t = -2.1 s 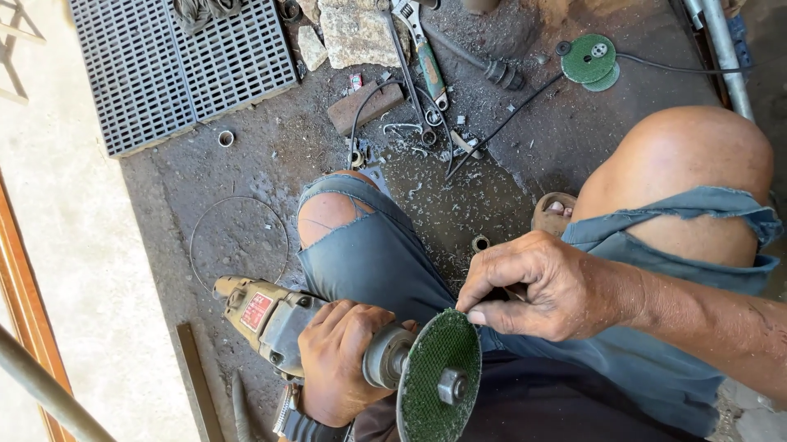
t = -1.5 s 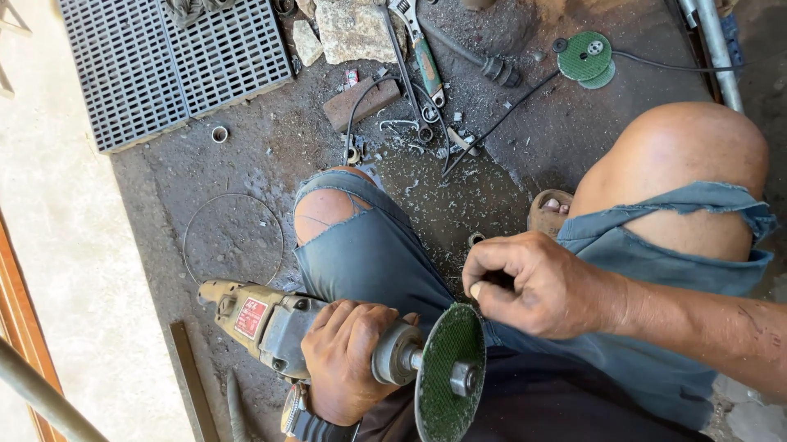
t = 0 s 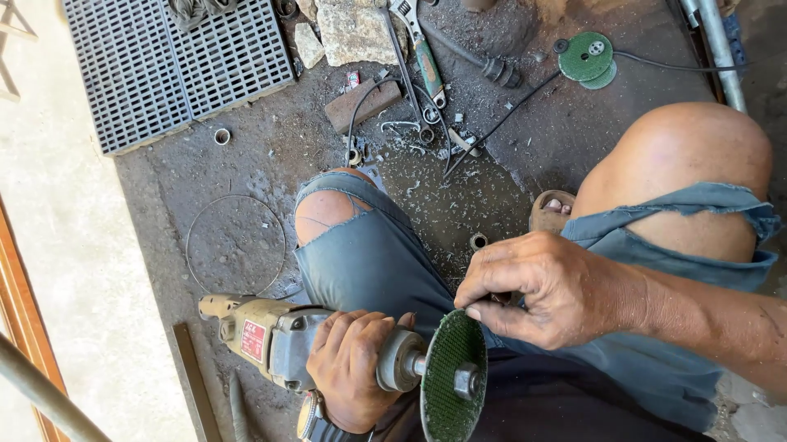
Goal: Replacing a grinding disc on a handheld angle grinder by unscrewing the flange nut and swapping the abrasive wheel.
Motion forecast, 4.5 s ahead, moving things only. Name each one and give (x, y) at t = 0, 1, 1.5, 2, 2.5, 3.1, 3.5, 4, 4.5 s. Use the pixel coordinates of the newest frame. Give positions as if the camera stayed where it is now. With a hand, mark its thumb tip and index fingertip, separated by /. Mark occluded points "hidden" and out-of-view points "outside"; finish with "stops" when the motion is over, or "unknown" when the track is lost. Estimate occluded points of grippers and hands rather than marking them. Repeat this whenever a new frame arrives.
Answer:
angle grinder with green disc: (299, 349) (296, 346) (295, 347) (281, 315) (275, 302) stops
left hand: (415, 323)/(389, 321) (419, 323)/(394, 319) (415, 320)/(396, 318) (397, 326)/(367, 277) (397, 307)/(396, 244) (398, 290)/(388, 249) (397, 286)/(384, 249) stops
right hand: (483, 314)/(468, 311) (489, 305)/(467, 303) (476, 299)/(473, 298) (476, 261)/(479, 254) (460, 308)/(474, 309) (461, 296)/(485, 306) (464, 304)/(472, 299) (469, 298)/(477, 293) (469, 306)/(480, 304)

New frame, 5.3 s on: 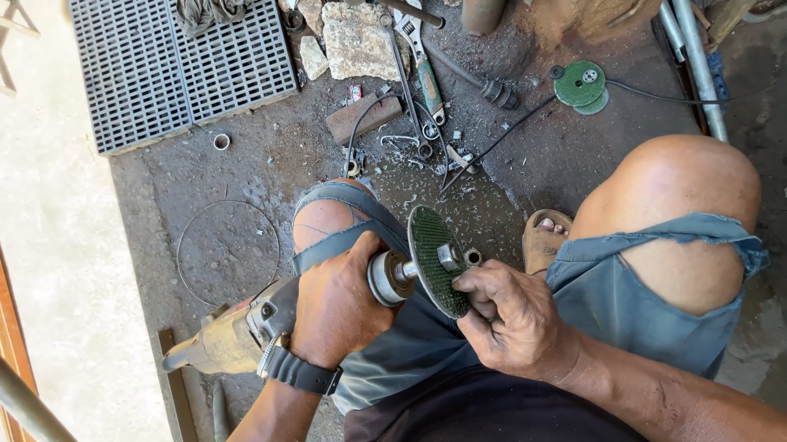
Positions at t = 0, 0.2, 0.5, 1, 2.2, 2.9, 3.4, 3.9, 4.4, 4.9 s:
angle grinder with green disc: (278, 312) (279, 313) (281, 314) (281, 321) (290, 335) (292, 327) stops
left hand: (391, 292)/(384, 259) (392, 290)/(382, 257) (390, 294)/(380, 261) (386, 297)/(372, 268) (400, 297)/(382, 285) (412, 314)/(379, 290) (408, 301)/(386, 294) (416, 316)/(383, 294) (396, 319)/(393, 289) (396, 320)/(396, 286)
right hand: (465, 303)/(460, 283) (468, 305)/(478, 276) (462, 303)/(464, 275) (466, 304)/(465, 276) (475, 294)/(472, 300) (480, 296)/(470, 294) (480, 296)/(478, 297) (480, 286)/(469, 285) (484, 293)/(476, 292) (477, 294)/(472, 293)

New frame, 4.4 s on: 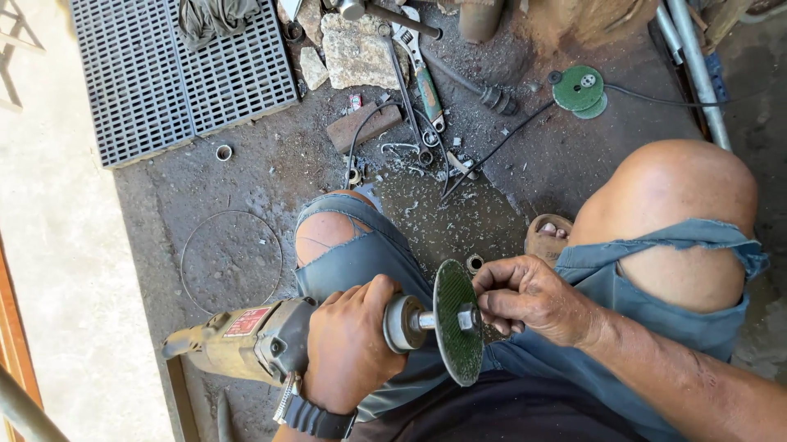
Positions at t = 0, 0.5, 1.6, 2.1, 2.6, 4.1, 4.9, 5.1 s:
angle grinder with green disc: (288, 338) (290, 340) (250, 294) (249, 289) (248, 295) (276, 288) (279, 269) (262, 281)
left hand: (396, 333)/(393, 303) (396, 334)/(396, 300) (384, 348)/(399, 297) (375, 318)/(376, 281) (376, 333)/(391, 282) (408, 291)/(420, 253) (419, 260)/(428, 220) (405, 297)/(415, 213)
right hand: (484, 305)/(476, 304) (478, 305)/(472, 305) (455, 260)/(444, 265) (443, 229)/(431, 229) (444, 250)/(438, 259) (502, 224)/(483, 228) (555, 165)/(556, 182) (510, 196)/(514, 185)

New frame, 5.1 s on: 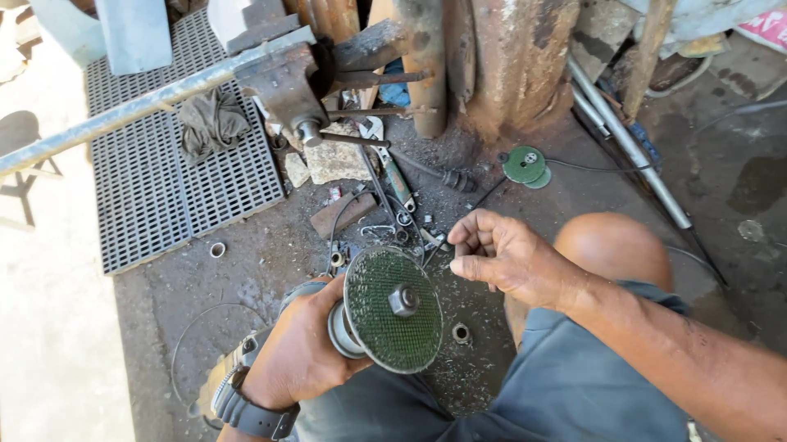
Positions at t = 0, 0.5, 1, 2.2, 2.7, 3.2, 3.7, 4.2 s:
angle grinder with green disc: (256, 352) (243, 381) (239, 389) (245, 397) (257, 400) (250, 397) (267, 396) (260, 394)
left hand: (379, 358)/(381, 285) (357, 395)/(360, 337) (360, 402)/(347, 347) (368, 416)/(353, 362) (370, 417)/(363, 362) (379, 419)/(354, 363) (373, 420)/(373, 370) (382, 433)/(362, 375)
right hand: (457, 265)/(460, 256) (436, 334)/(430, 334) (458, 303)/(452, 305) (442, 358)/(433, 362) (443, 362)/(441, 360) (447, 350)/(421, 327) (456, 389)/(422, 369) (449, 392)/(417, 366)

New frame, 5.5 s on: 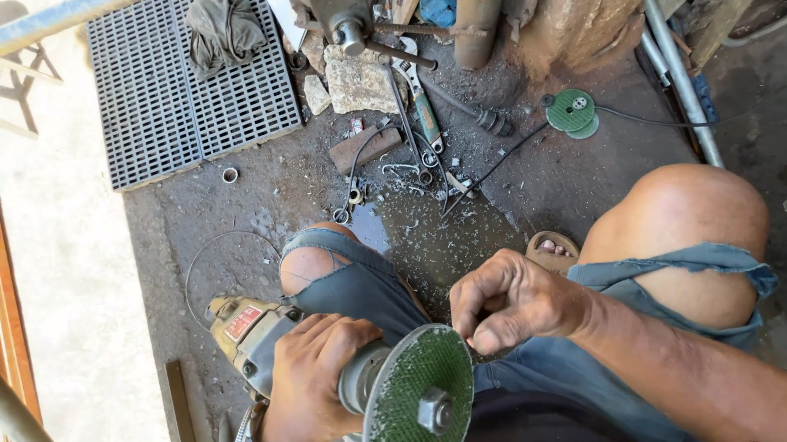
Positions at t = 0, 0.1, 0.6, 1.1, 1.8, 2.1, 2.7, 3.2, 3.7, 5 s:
left hand: (399, 392)/(376, 336) (400, 394)/(380, 333) (398, 383)/(392, 330) (396, 383)/(392, 331) (407, 387)/(386, 336) (399, 388)/(388, 333) (396, 380)/(393, 333) (398, 385)/(392, 333) (394, 380)/(394, 330) (398, 376)/(396, 332)
right hand: (486, 346)/(469, 335) (486, 352)/(472, 340) (487, 343)/(486, 341) (496, 335)/(478, 328) (494, 298)/(487, 306) (490, 335)/(484, 337) (491, 342)/(485, 340) (496, 348)/(479, 351) (498, 349)/(490, 346) (497, 342)/(486, 343)

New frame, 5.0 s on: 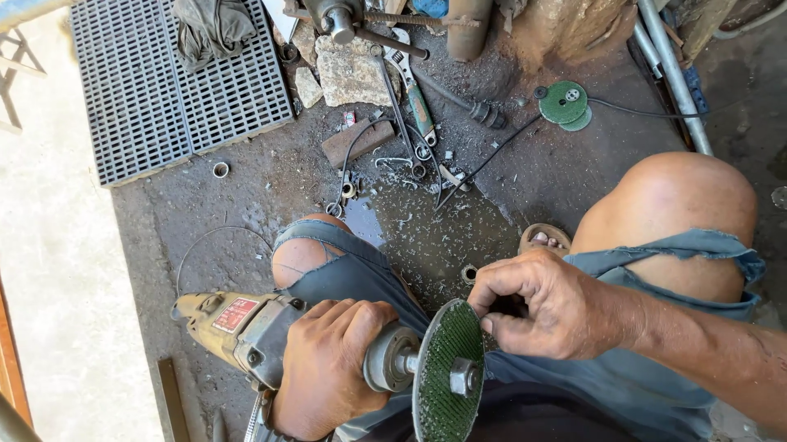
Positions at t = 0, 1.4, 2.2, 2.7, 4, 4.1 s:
right hand: (494, 330)/(482, 331) (498, 329)/(480, 331) (492, 299)/(479, 301) (494, 312)/(480, 307) (487, 305)/(485, 308) (495, 293)/(491, 296)

